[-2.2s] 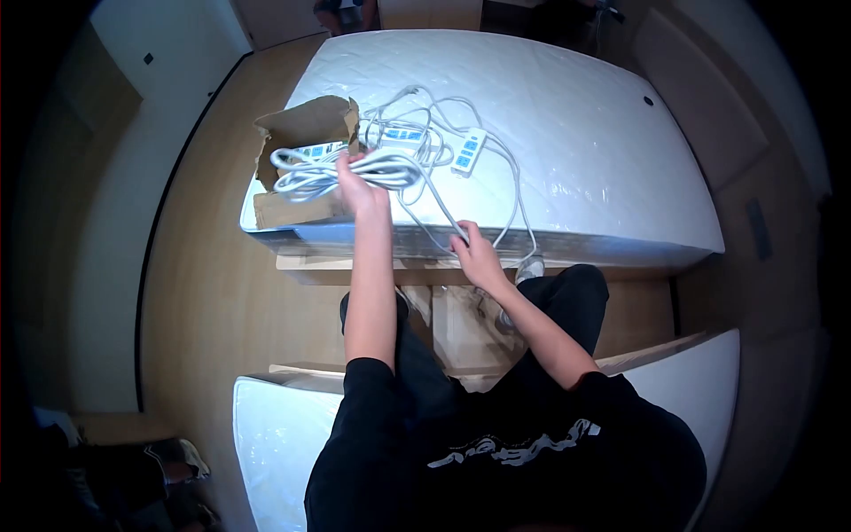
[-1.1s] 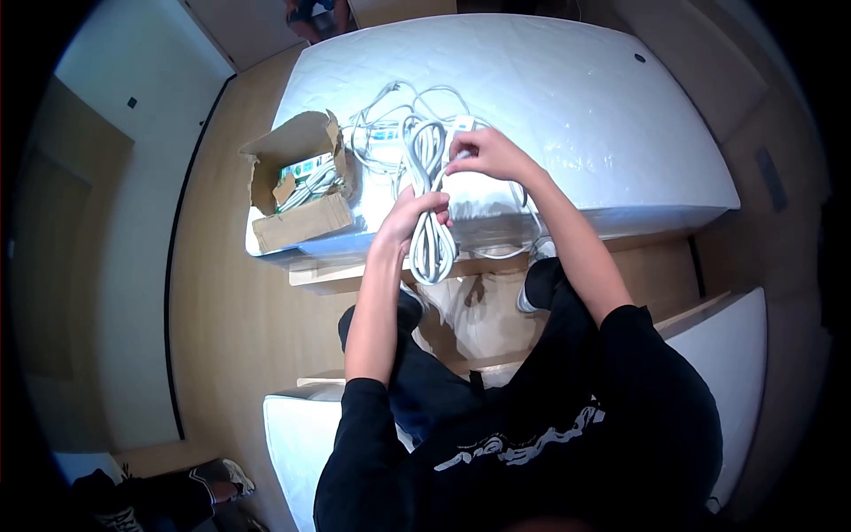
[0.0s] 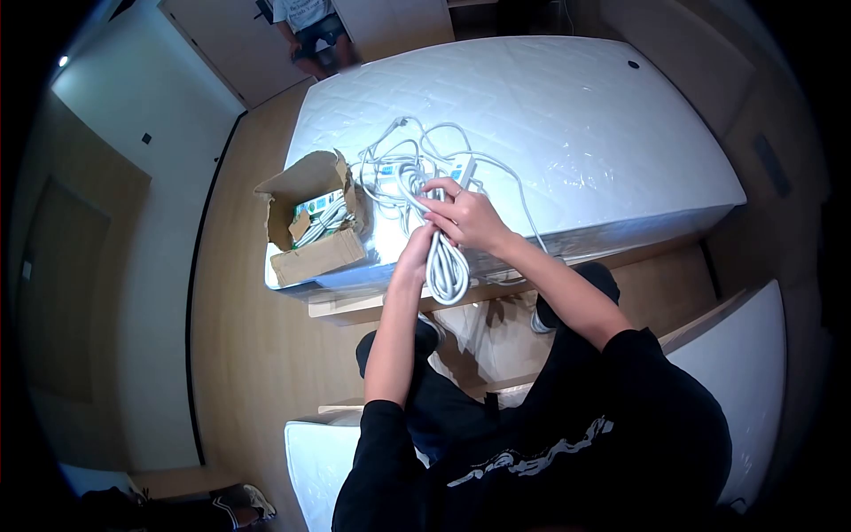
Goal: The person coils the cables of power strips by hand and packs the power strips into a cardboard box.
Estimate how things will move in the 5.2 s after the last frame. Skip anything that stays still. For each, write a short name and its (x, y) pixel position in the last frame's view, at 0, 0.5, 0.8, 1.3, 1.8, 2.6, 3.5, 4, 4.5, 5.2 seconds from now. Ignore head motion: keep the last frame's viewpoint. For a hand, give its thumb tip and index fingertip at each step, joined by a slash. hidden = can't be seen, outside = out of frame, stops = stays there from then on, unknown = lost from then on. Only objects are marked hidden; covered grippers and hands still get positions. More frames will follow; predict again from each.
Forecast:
left hand: (441, 221)/(451, 223) (444, 225)/(440, 214) (444, 218)/(440, 211) (434, 215)/(439, 217) (438, 223)/(442, 225) (448, 226)/(447, 222) (450, 221)/(448, 221) (438, 217)/(439, 219) stops
right hand: (433, 212)/(421, 197) (438, 211)/(437, 210) (441, 222)/(428, 212) unknown

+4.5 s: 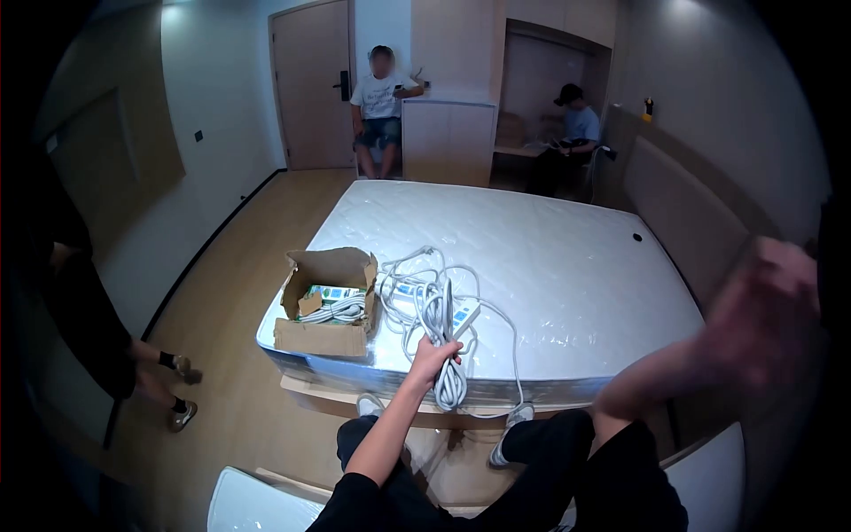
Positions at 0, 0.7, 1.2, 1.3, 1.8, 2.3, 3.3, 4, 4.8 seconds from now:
white power strip with long thick cable: (443, 346) (444, 348) (445, 339) (443, 338) (429, 333) (422, 321) (392, 307) (382, 308) (454, 341)
left hand: (460, 343)/(451, 338) (461, 347)/(453, 342) (461, 337)/(453, 332) (460, 336)/(453, 331) (441, 328)/(431, 318) (432, 313)/(437, 308) (391, 293)/(397, 302) (380, 294)/(386, 291) (452, 319)/(463, 334)

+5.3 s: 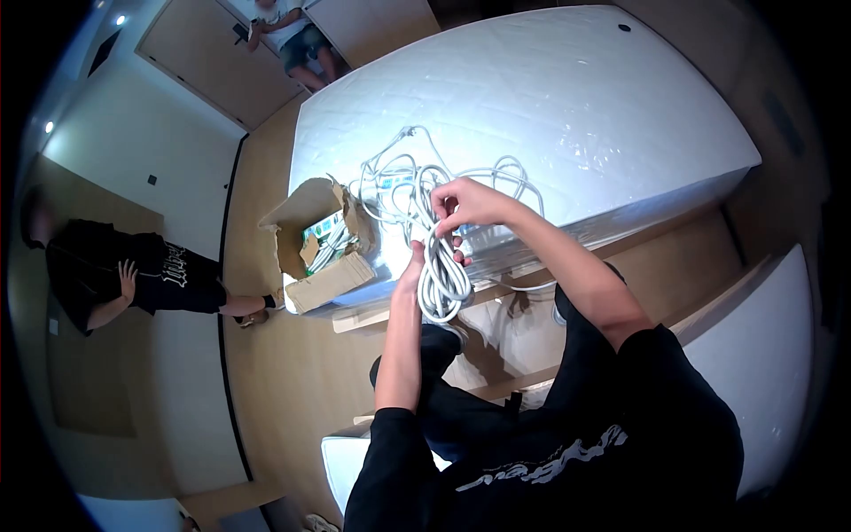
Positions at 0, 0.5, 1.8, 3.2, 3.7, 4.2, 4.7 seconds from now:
white power strip with long thick cable: (437, 246) (426, 240) (443, 220) (405, 225) (387, 237) (340, 252) (276, 276)
left hand: (405, 242)/(455, 230) (426, 241)/(440, 226) (452, 227)/(453, 221) (406, 219)/(404, 212) (396, 223)/(407, 223) (334, 235)/(341, 231) (270, 262)/(277, 254)
right hand: (440, 234)/(447, 220) (439, 229)/(444, 214) (457, 173)/(454, 173) (417, 222)/(410, 223) (420, 255)/(407, 242) (422, 264)/(409, 248) (438, 281)/(428, 287)

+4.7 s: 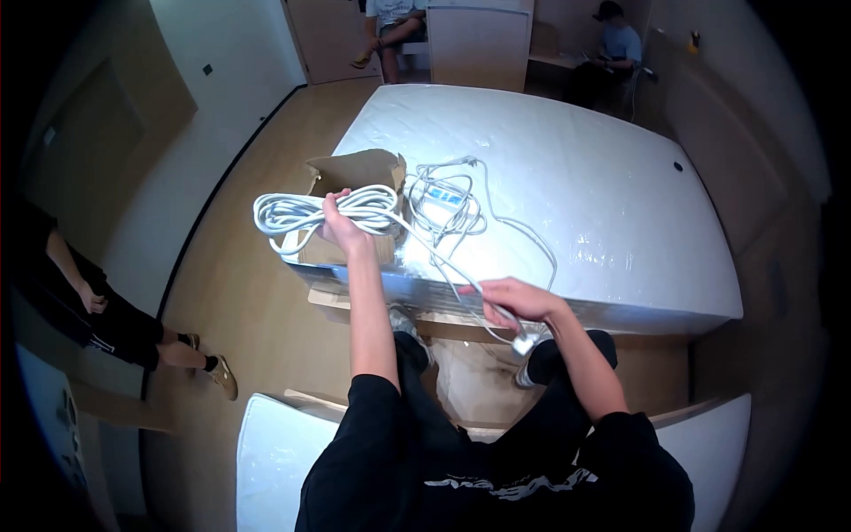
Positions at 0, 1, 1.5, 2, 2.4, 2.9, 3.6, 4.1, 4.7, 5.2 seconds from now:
white power strip with long thick cable: (332, 213) (451, 284) (450, 301) (457, 328) (445, 315) (437, 310) (413, 286) (426, 302) (457, 315) (481, 318)
left hand: (327, 197)/(337, 195) (458, 265)/(460, 273) (456, 296)/(464, 278) (455, 323)/(475, 318) (437, 312)/(442, 305) (437, 308)/(439, 292) (412, 290)/(418, 277) (414, 309)/(428, 292) (441, 316)/(455, 300) (426, 297)/(467, 279)
right hand: (486, 292)/(468, 294) (474, 250)/(476, 247) (458, 276)/(463, 261) (473, 327)/(483, 283) (478, 295)/(469, 301) (448, 272)/(437, 280) (428, 305)/(423, 284) (442, 322)/(427, 314) (478, 335)/(457, 327) (497, 345)/(471, 335)

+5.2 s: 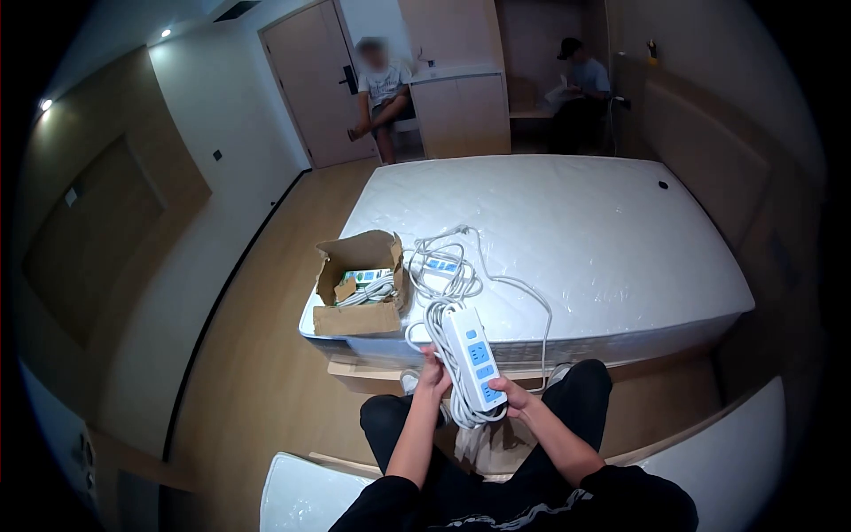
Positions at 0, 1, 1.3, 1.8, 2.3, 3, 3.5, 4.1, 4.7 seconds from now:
white power strip with long thick cable: (469, 360) (454, 398) (432, 372) (359, 284) (359, 303) (366, 298) stops
white power strip with thin grey cable: (441, 267) (441, 267) (441, 267) (441, 267) (441, 267) (441, 267) (445, 270) (495, 240) (499, 234)
left hand: (421, 348)/(457, 331) (418, 346)/(426, 329) (382, 336)/(402, 316) (329, 261)/(340, 262) (339, 282)/(338, 284) (357, 280)/(353, 265) (459, 306)/(446, 286) (481, 227)/(474, 230) (468, 198)/(468, 206)
right hand: (488, 384)/(467, 380) (487, 408)/(459, 409) (469, 388)/(444, 388) (383, 292)/(376, 282) (373, 304)/(364, 295) (421, 249)/(426, 235) (466, 274)/(474, 268) (533, 237)/(523, 246) (510, 254)/(510, 248)

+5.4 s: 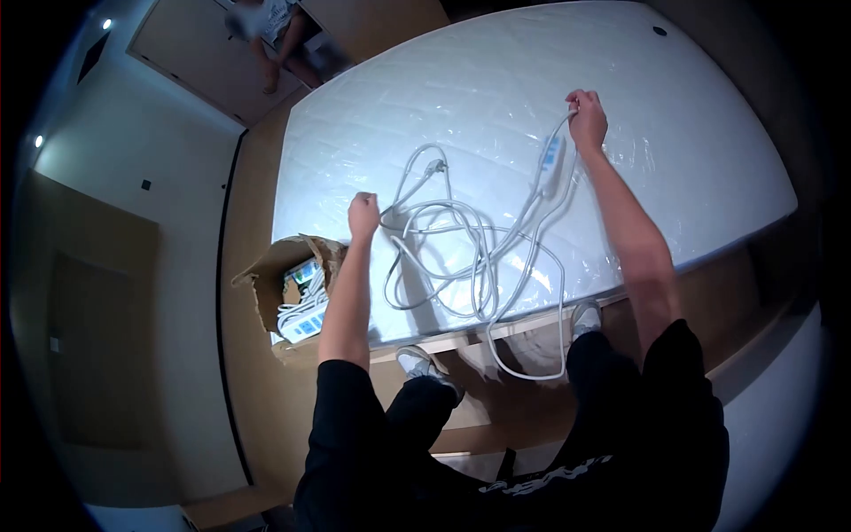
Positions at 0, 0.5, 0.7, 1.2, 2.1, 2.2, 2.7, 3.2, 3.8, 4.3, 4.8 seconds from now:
white power strip with thin grey cable: (549, 157) (551, 167) (548, 173) (568, 218) (584, 239) (585, 244) (566, 227) (559, 215) (546, 220) (559, 251) (576, 224)
left hand: (380, 195)/(372, 197) (389, 222)/(380, 227) (356, 180)/(349, 185) (189, 101)/(211, 109) (328, 345)/(357, 333) (369, 350)/(375, 336) unknown
right hand: (576, 109)/(570, 101) (584, 165)/(566, 130) (556, 160)/(539, 123) (399, 251)/(430, 225) (398, 378)/(382, 362) (405, 387)/(396, 386) (440, 353)/(453, 361) (434, 342)/(448, 349) (439, 345)/(460, 332) (388, 394)/(409, 406) (425, 386)/(440, 390)

